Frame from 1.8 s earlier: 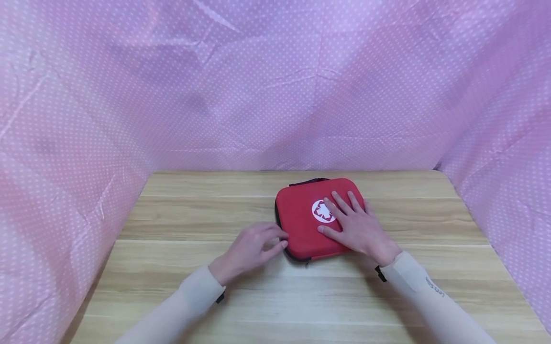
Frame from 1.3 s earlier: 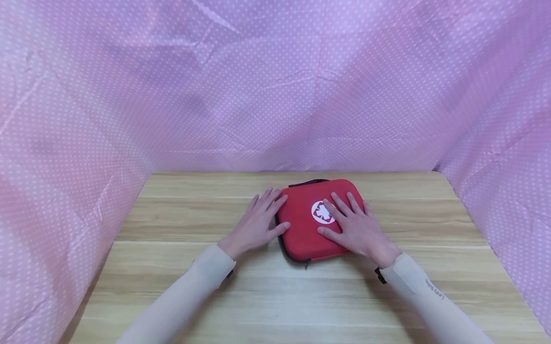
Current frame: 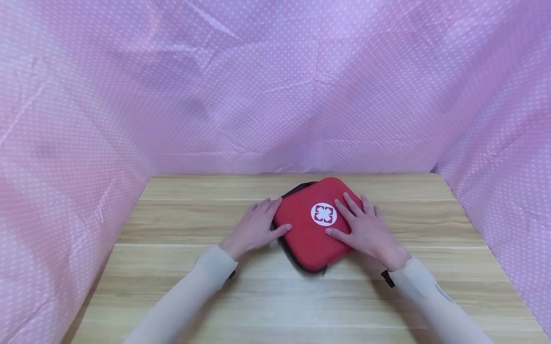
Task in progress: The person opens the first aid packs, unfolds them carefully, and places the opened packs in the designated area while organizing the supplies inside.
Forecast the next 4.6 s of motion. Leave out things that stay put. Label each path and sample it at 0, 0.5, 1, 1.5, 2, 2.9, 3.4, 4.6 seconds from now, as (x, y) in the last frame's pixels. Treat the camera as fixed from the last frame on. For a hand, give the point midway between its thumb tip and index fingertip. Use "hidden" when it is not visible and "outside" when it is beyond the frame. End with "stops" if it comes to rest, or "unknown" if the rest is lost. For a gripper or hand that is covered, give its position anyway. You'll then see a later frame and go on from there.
left hand: (284, 214) (280, 234) (278, 254) (280, 264) (278, 258) (273, 223) (274, 218) (283, 200)
right hand: (331, 218) (345, 213) (342, 209) (334, 206) (332, 206) (338, 211) (335, 217) (307, 233)

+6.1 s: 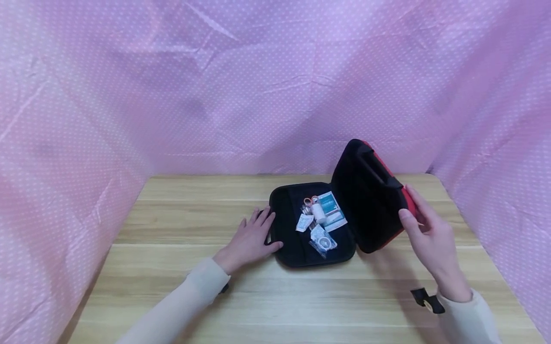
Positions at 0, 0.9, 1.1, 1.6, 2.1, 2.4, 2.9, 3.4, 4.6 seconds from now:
red first aid case: (338, 212) (335, 215) (332, 217) (329, 220) (327, 222) (327, 223) (327, 223) (326, 223) hidden
left hand: (276, 229) (264, 229) unknown
right hand: (407, 201) (426, 210) (424, 215) (420, 229) (413, 240) (411, 243) (410, 245) (417, 240) (318, 240)

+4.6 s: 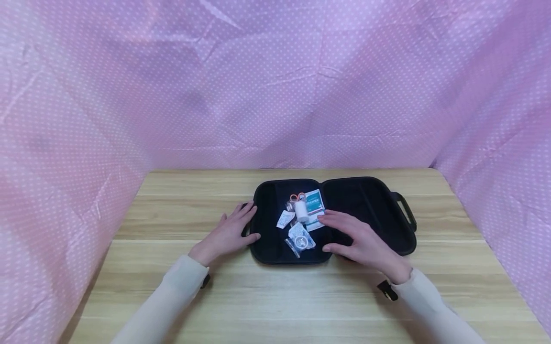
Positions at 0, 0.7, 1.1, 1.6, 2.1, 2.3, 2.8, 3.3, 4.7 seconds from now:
tape roll in clear wrapper: (300, 243) (300, 243) (301, 241) (309, 238) (334, 232) (345, 228) (373, 224) (388, 222) (391, 231)
right hand: (322, 237) (300, 246) (299, 247) (305, 246) (331, 239) (341, 236) (368, 230) (387, 229) (391, 234)

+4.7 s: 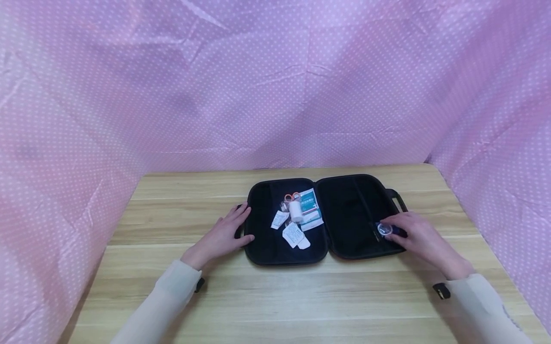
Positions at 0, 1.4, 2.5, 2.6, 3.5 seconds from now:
tape roll in clear wrapper: (385, 229) (377, 243) (359, 250) stops
right hand: (385, 232) (384, 241) (374, 236) (374, 236) (350, 216)

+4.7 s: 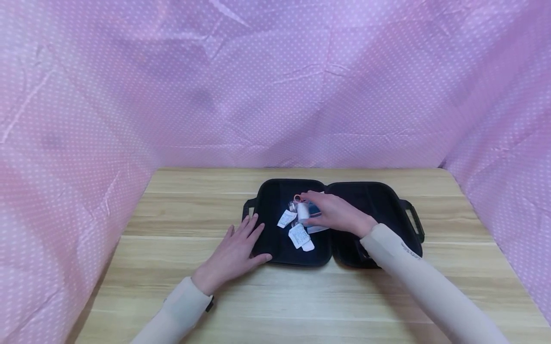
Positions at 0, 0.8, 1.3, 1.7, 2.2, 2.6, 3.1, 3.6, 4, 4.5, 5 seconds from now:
white gauze bandage roll: (303, 211) (307, 210) (327, 212) (348, 215) (368, 220) (384, 224) (398, 230) (399, 234) (394, 236) (390, 238) (382, 238)
left hand: (264, 242) (264, 242) (279, 239) (306, 239) (333, 249) (335, 252) stops
right hand: (301, 212) (306, 211) (326, 214) (349, 216) (369, 221) (385, 225) (399, 231) (400, 236) (392, 239) (391, 237) (386, 234)

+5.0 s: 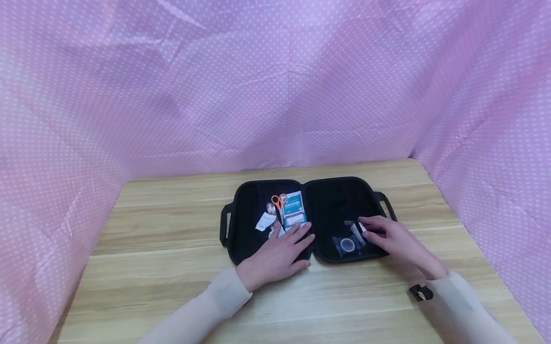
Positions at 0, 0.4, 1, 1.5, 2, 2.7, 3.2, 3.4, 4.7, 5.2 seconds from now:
white gauze bandage roll: (358, 232) (353, 232) (348, 231) (342, 230) stops
right hand: (361, 228) (358, 223) (355, 223) (352, 222) (351, 219) (331, 210) (310, 205) (303, 206) (300, 212) (303, 212)

